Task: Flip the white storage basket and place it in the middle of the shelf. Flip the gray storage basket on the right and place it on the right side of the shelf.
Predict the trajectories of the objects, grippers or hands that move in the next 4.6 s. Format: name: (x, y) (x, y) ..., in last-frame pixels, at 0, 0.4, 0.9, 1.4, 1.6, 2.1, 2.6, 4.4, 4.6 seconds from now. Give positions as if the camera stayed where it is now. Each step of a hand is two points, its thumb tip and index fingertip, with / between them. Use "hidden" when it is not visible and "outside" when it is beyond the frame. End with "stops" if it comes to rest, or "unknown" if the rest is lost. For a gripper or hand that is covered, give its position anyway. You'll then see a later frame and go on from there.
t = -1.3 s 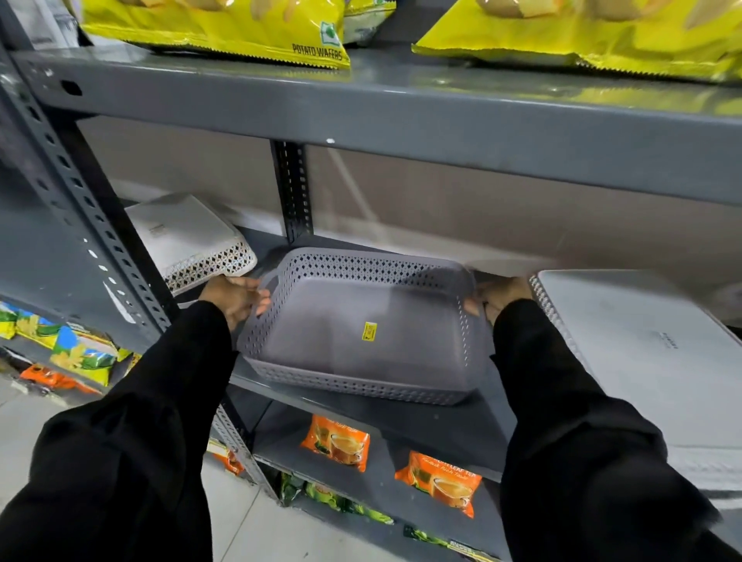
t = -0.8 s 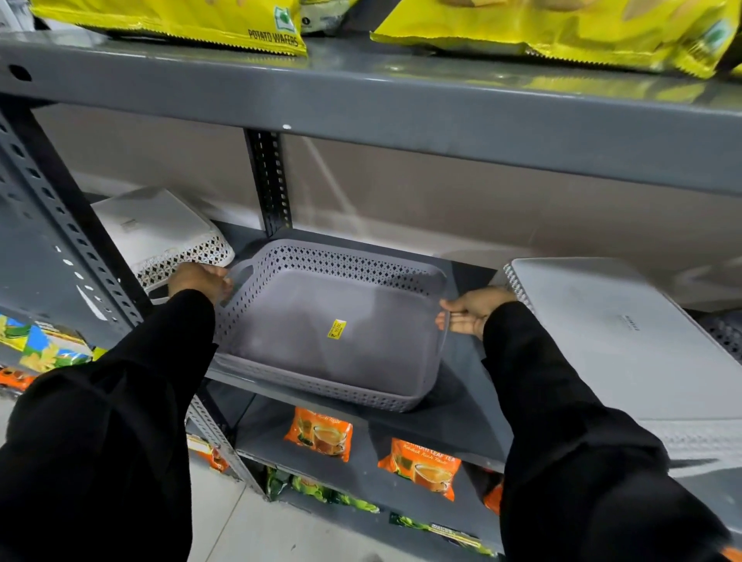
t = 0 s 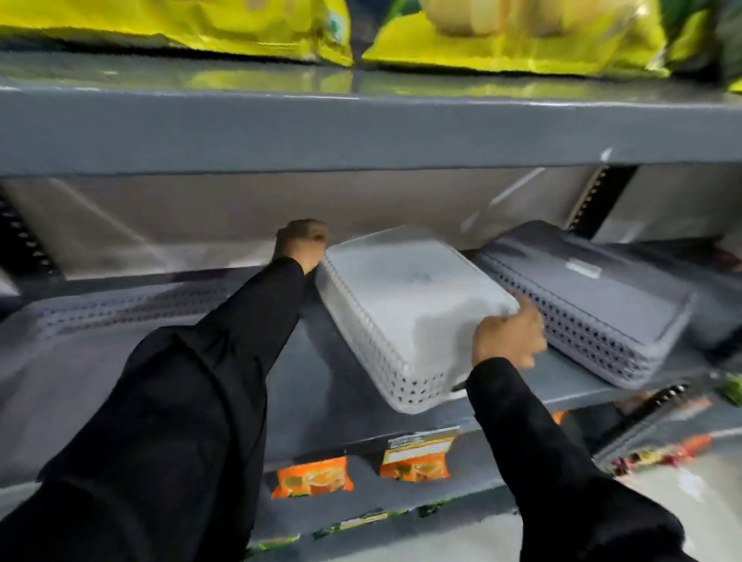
white perforated storage basket: (412, 307) (404, 306) (395, 292) (399, 276) (406, 291) (406, 336) (419, 353) (495, 322) (495, 322)
gray perforated storage basket: (586, 299) (586, 299) (586, 299) (586, 299) (586, 299) (586, 299) (586, 299) (573, 253) (559, 284)
left hand: (313, 239)/(319, 240) (345, 221)/(319, 243) (314, 204)/(304, 231) (285, 188)/(302, 220) (313, 255)/(298, 261) (278, 300)/(262, 300) (260, 329)/(243, 325) unknown
right hand: (509, 323)/(521, 301) (485, 360)/(477, 365) (491, 315)/(489, 307) (522, 250)/(523, 260) (509, 286)/(503, 265) (510, 315)/(504, 310) (511, 315)/(495, 308) outside/(734, 262) (713, 278)/(720, 269)

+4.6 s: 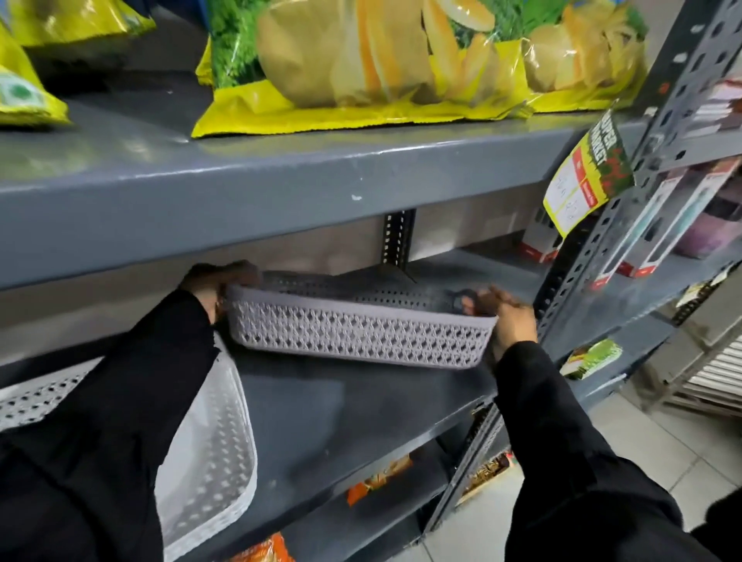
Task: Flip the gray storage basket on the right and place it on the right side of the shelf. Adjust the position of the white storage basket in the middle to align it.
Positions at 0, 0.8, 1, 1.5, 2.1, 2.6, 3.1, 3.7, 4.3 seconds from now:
white perforated storage basket: (185, 458) (185, 458) (185, 458) (185, 458) outside outside outside outside outside
gray perforated storage basket: (362, 319) (367, 356) (370, 358) (386, 331) stops
left hand: (252, 285)/(253, 284) (262, 362)/(252, 355) (241, 364)/(244, 357) (54, 400)/(56, 375) outside outside outside outside outside
right hand: (475, 298)/(478, 288) (455, 317)/(463, 308) (456, 321)/(462, 305) (251, 354)/(274, 353) (234, 381)/(242, 359) (219, 350)/(230, 341) (221, 333)/(226, 321) (230, 361)/(234, 342) (227, 382)/(237, 368)

